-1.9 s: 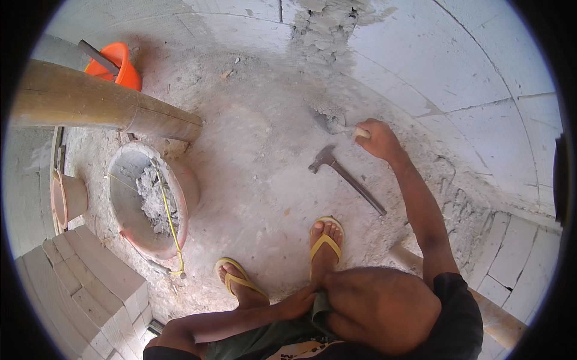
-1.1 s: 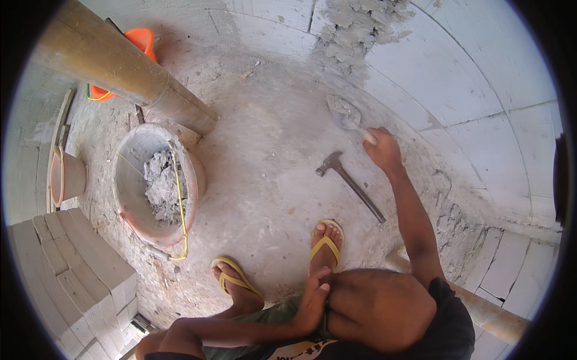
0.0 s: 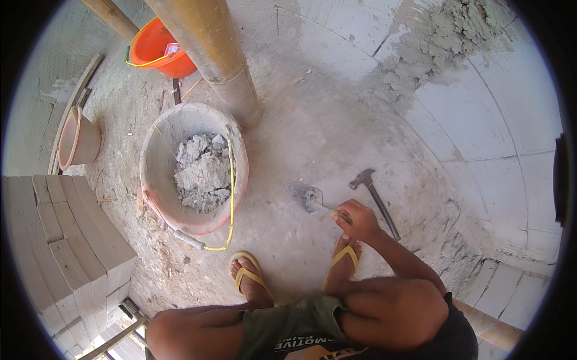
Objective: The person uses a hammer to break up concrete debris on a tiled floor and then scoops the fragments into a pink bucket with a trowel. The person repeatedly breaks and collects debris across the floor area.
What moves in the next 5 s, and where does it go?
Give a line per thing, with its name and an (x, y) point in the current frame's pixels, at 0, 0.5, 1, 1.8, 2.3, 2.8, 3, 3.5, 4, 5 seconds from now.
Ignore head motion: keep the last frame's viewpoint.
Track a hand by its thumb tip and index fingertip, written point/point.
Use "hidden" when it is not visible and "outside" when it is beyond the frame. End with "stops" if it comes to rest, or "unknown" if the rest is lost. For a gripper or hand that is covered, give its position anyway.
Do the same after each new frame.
claw hammer: (377, 200) (377, 197) (355, 129) (319, 79) (321, 67) (336, 104) (330, 92) (335, 89) (334, 90) (331, 79)
left hand: (193, 298)/(206, 302) (118, 192)/(122, 183) (130, 160)/(136, 159) (133, 162)/(131, 159) (134, 160)/(133, 158) (141, 157)/(138, 154) (138, 158)/(136, 158) (138, 156)/(137, 154) (137, 158)/(135, 156) (140, 154)/(139, 153)
right hand: (338, 221)/(340, 208) (382, 211)/(388, 207) (368, 144)/(368, 152) (331, 95)/(336, 100) (334, 82)/(339, 90) (336, 108)/(342, 116) (338, 98)/(347, 113) (344, 101)/(354, 106) (343, 98)/(353, 104) (334, 82)/(344, 90)

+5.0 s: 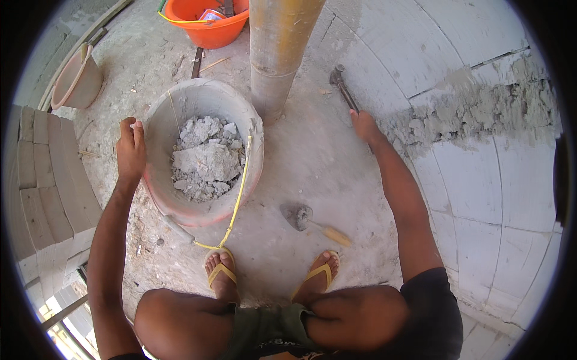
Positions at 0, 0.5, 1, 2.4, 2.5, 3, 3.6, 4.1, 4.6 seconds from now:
claw hammer: (350, 101) (344, 80) (347, 85) (352, 100) (352, 92) (351, 88) (333, 60) (326, 62) (335, 80)
right hand: (352, 105)/(358, 115) (345, 91)/(349, 102) (346, 91)/(351, 103) (356, 99)/(368, 107) (358, 94)/(371, 101) (358, 94)/(372, 103) (334, 65)/(346, 74) (323, 66)/(334, 76) (340, 83)/(356, 90)

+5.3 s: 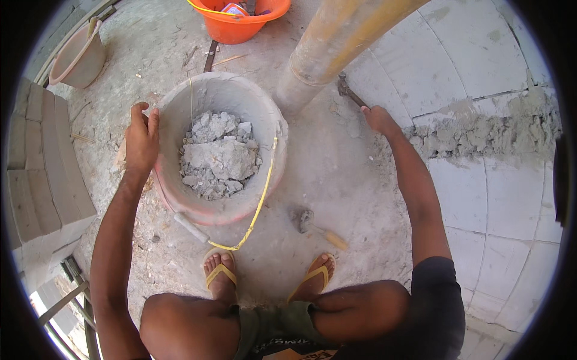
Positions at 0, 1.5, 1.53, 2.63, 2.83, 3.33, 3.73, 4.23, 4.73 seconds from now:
trowel with wooden handle: (316, 228) (315, 217) (320, 207) (352, 127) (362, 150) (275, 184) (356, 167) (353, 143) (356, 150)
claw hammer: (359, 102) (356, 211) stops
right hand: (362, 102)/(371, 112) (329, 234)/(332, 219) (333, 224)/(336, 207) (352, 145)/(359, 133) (368, 168)/(373, 151) (315, 198)/(296, 188) (363, 182)/(364, 173) (358, 157)/(360, 152) (361, 163)/(361, 161)

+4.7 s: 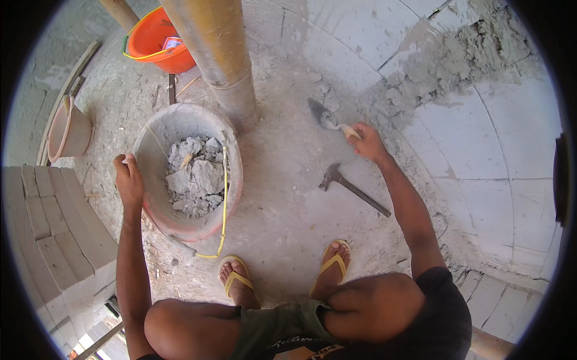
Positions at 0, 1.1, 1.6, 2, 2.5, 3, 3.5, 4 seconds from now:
trowel with wooden handle: (335, 126) (341, 114) (239, 186) (313, 110) (324, 116) (335, 118) (331, 126) (336, 124)
right hand: (348, 137)/(349, 134) (351, 130)/(356, 119) (279, 186)/(267, 181) (328, 115)/(321, 120) (333, 122)/(327, 124) (340, 123)/(333, 126) (344, 139)/(347, 128) (349, 134)/(352, 124)

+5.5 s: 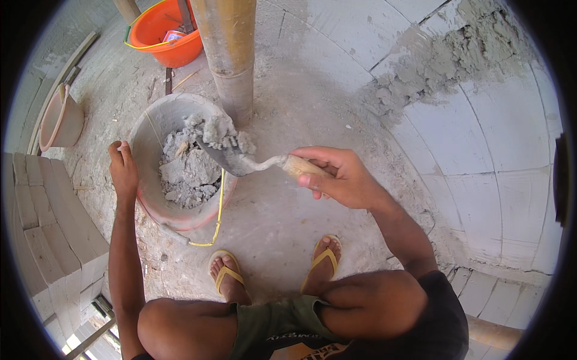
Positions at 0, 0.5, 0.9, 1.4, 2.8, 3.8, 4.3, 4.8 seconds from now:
trowel with wooden handle: (259, 166) (324, 135) (329, 115) (345, 148) (353, 143) (353, 153) (250, 183) (292, 184)
right hand: (302, 176)/(293, 158) (338, 147)/(338, 139) (339, 122)/(334, 125) (361, 161)/(359, 158) (359, 157)/(365, 149) (360, 174)/(367, 160) (283, 196)/(272, 185) (304, 205)/(306, 192)

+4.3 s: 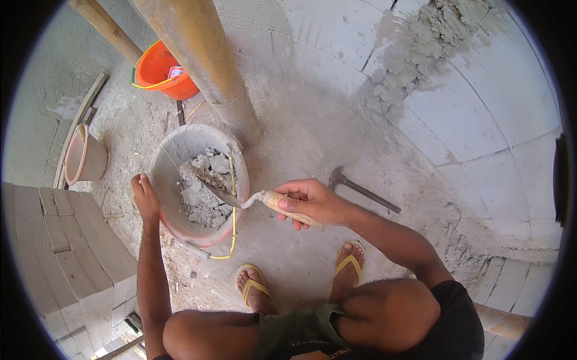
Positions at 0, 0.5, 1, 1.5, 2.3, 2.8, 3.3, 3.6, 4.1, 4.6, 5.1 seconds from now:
trowel with wooden handle: (252, 200) (301, 195) (316, 208) (316, 208) (316, 208) (316, 208) (316, 208) (316, 208) (316, 208) (313, 210) (337, 243)
claw hammer: (363, 191) (363, 191) (360, 192) (361, 192) (391, 313) (376, 307) (379, 314) (385, 314) (395, 320) stops
pink bucket with yellow handle: (198, 185) (198, 185) (198, 185) (198, 185) (198, 185) (198, 185) (198, 185) (198, 185) (198, 185) (195, 187) (213, 203)
left hand: (142, 176)/(141, 175) (139, 172)/(139, 172) (136, 170)/(135, 170) (141, 163)/(142, 160) (449, 142)/(444, 92) (373, 214)/(361, 163) (339, 193)/(343, 174) (228, 199)/(219, 181) (166, 240)/(166, 235) (187, 241)/(207, 227) (110, 171)/(136, 197)
right hand: (282, 207)/(274, 199) (315, 214)/(317, 202) (349, 202)/(355, 192) (368, 202)/(372, 196) (388, 325)/(393, 325) (367, 325)/(368, 324) (368, 323)/(364, 322) (377, 324)/(375, 323) (391, 314)/(394, 310) (334, 234)/(337, 218) (353, 261)/(357, 252)

